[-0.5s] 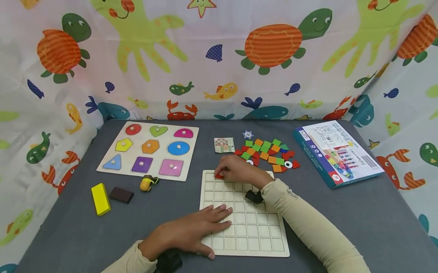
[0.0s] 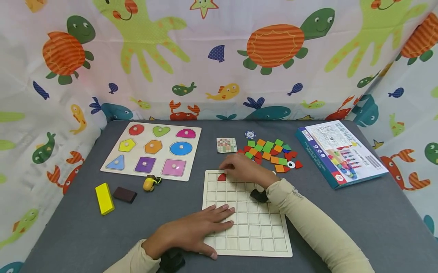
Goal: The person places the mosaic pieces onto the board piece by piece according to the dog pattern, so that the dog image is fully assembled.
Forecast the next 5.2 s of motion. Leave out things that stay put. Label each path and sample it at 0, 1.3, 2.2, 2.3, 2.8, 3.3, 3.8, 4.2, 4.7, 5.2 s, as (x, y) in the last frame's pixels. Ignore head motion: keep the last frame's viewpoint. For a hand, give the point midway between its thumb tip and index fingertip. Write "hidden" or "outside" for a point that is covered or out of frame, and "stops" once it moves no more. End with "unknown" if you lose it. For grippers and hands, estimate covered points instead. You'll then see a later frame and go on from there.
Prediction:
orange square tile: (261, 143) hidden (252, 147) (248, 151) (231, 176) stops
red quarter-circle tile: (258, 161) (258, 161) (258, 161) (258, 161) (258, 161) (258, 161) (258, 162) (259, 163) (258, 162) (247, 163)
right hand: (224, 170) (255, 147) (252, 147) (249, 150) (232, 172) (231, 175) (251, 157) (259, 153) (256, 156) (246, 162)

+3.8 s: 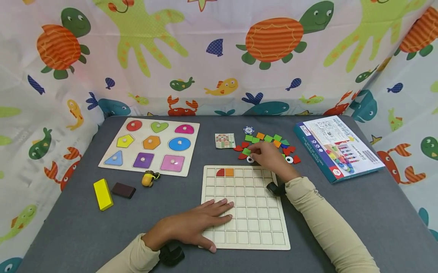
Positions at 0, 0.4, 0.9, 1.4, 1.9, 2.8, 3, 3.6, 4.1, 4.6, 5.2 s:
red quarter-circle tile: (257, 158) (257, 158) (256, 158) (246, 159) (237, 173) stops
red quarter-circle tile: hidden hidden hidden hidden hidden (257, 158) (256, 158) (241, 159) (213, 175) (211, 181) (211, 181)
right hand: (250, 153) (257, 149) (254, 152) (244, 157) (236, 170) (255, 157) (255, 157) (241, 158) (216, 172) (211, 179) (214, 172)

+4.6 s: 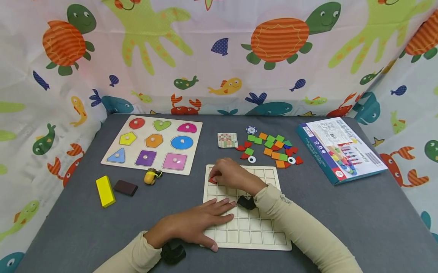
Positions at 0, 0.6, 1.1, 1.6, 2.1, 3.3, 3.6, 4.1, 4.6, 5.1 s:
right hand: (213, 179) (217, 172) (239, 157) (256, 146) (273, 148) (274, 153) (273, 152) (266, 151) (264, 154) (250, 160)

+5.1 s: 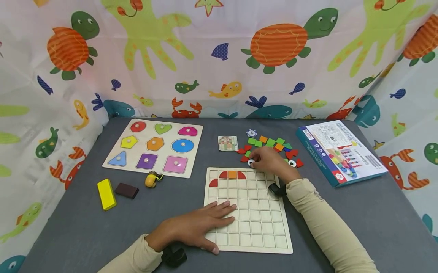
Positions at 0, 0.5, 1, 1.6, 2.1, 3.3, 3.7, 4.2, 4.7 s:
round white eye tile: (251, 162) (252, 160) (238, 164) (222, 181) stops
right hand: (251, 163) (250, 160) (239, 162) (223, 180) (222, 181) (256, 152) (271, 148) (284, 159) (288, 170)

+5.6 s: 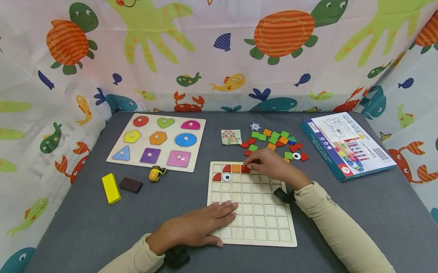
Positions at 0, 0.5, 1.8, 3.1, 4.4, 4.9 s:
red triangle tile: (245, 167) (236, 178) stops
round white eye tile: (296, 155) (296, 155) hidden (295, 157) (245, 178) (246, 178)
right hand: (247, 166) (236, 176) (288, 155) (293, 156) (245, 175) (246, 176)

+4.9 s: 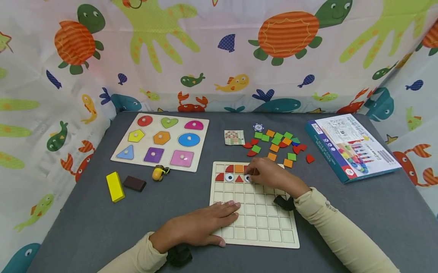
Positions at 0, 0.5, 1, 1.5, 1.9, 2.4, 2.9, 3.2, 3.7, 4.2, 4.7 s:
red quarter-circle tile: (309, 159) (309, 159) (309, 159) (306, 162) (290, 162) (262, 174) (257, 178) stops
right hand: (248, 176) (271, 163) (298, 157) (304, 162) (289, 163) (261, 171) (256, 176) (255, 168) (260, 148) (259, 150) (258, 152)

